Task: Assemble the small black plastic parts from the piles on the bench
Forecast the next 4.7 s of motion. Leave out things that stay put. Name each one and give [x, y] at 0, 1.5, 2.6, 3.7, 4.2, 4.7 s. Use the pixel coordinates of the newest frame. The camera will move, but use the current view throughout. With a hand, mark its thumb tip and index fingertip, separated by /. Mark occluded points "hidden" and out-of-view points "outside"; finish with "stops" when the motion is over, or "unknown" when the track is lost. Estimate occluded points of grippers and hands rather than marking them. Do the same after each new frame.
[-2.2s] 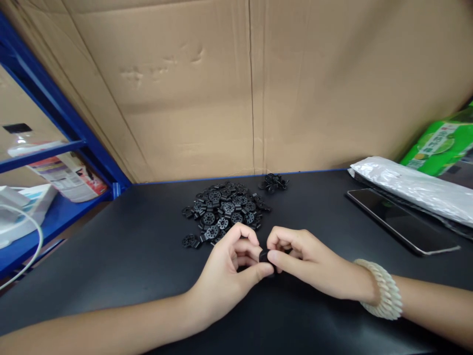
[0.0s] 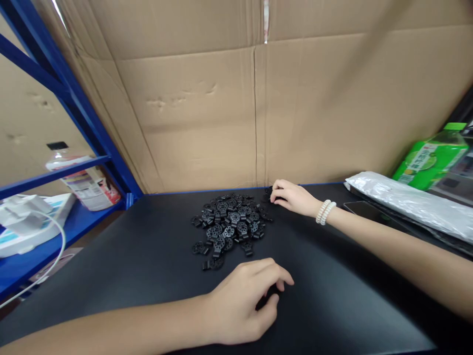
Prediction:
small black plastic clip: hidden [289, 218] [289, 219] [273, 260] [274, 261] [278, 241]
left hand: [272, 299]/[295, 291] [271, 255]/[272, 281] [282, 310]/[296, 301] [275, 260]/[269, 246] [276, 261]/[271, 249] [279, 276]/[271, 258]
right hand: [276, 200]/[273, 204] [272, 255]/[284, 267] [300, 218]/[295, 215] [273, 258]/[279, 260] [273, 255]/[281, 263] [279, 236]/[284, 239]

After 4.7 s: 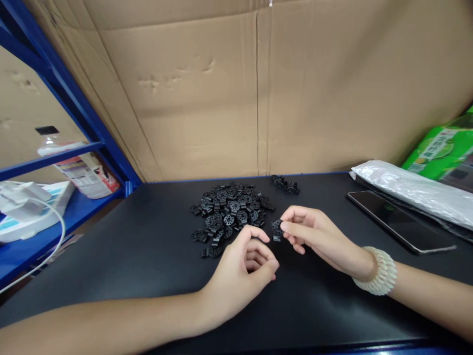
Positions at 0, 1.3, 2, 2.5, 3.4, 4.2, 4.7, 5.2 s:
small black plastic clip: hidden [297, 191] [270, 242] [271, 250] [271, 253] [267, 224] [272, 221] [272, 221]
left hand: [278, 264]/[269, 247] [280, 289]/[293, 289] [274, 261]/[267, 246] [269, 249]/[264, 256] [271, 251]/[269, 257] [276, 264]/[279, 249] [277, 269]/[284, 259] [277, 272]/[285, 263]
right hand: [279, 225]/[284, 228] [296, 196]/[290, 191] [272, 260]/[277, 231] [271, 246]/[273, 262] [271, 247]/[280, 265] [271, 225]/[271, 225] [299, 181]/[298, 180] [289, 193]/[290, 191]

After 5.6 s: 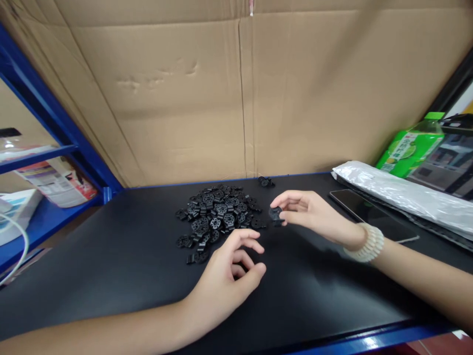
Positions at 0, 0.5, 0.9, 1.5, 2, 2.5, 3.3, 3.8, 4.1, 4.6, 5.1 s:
small black plastic clip: [276, 215] [262, 253] [262, 261] [263, 263] hidden hidden hidden hidden hidden hidden hidden
small black plastic clip: hidden hidden hidden hidden hidden hidden [275, 186] [256, 242] [257, 255] [255, 255] hidden
left hand: [263, 267]/[263, 242] [264, 264]/[263, 243] [263, 261]/[259, 251] [263, 258]/[258, 254] [269, 286]/[276, 279] [268, 286]/[275, 280] [266, 266]/[267, 256] [260, 251]/[260, 246] [257, 251]/[257, 259] [251, 245]/[254, 249] [224, 222]/[234, 216]
right hand: [279, 217]/[271, 211] [268, 255]/[258, 250] [260, 251]/[269, 269] [264, 256]/[276, 273] [262, 205]/[270, 216] [274, 172]/[277, 178] [277, 182]/[280, 186] [259, 258]/[269, 250] [256, 257]/[260, 259] [258, 254]/[264, 263] [266, 228]/[266, 245]

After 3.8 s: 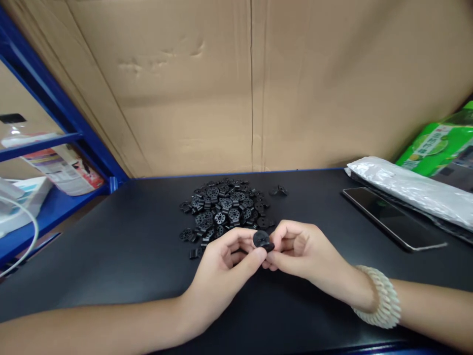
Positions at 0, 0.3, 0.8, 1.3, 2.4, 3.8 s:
small black plastic clip: [263, 241] [264, 255] [261, 255] hidden hidden hidden
small black plastic clip: [279, 190] [279, 190] [279, 190] [279, 190] [269, 236] [271, 262]
left hand: [267, 251]/[267, 245] [263, 250]/[263, 259] [257, 244]/[261, 248] [228, 218]/[239, 212] [272, 250]/[276, 265] [267, 251]/[262, 270]
right hand: [266, 258]/[277, 250] [262, 257]/[266, 259] [265, 254]/[271, 264] [274, 226]/[273, 244] [284, 251]/[270, 256] [269, 247]/[292, 270]

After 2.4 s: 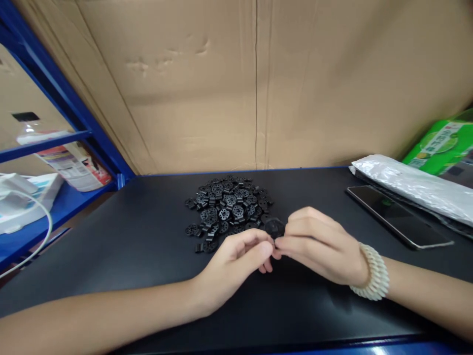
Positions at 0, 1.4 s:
small black plastic clip: [275, 230] [276, 255]
left hand: [278, 244]/[281, 259] [272, 245]/[267, 263]
right hand: [289, 245]/[276, 249] [274, 242]/[297, 264]

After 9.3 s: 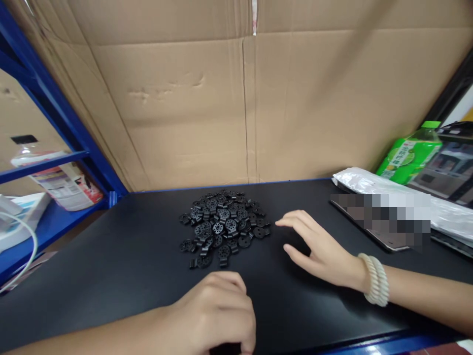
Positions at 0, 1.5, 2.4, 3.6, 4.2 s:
pile of black plastic parts: [223, 222] [211, 225] [215, 219] stops
small black plastic clip: hidden hidden [246, 229] [263, 254] [267, 260]
right hand: [289, 243]/[275, 226] [218, 254]/[219, 199] [251, 231]/[254, 230] [271, 263]/[262, 261] [274, 267]/[261, 267]

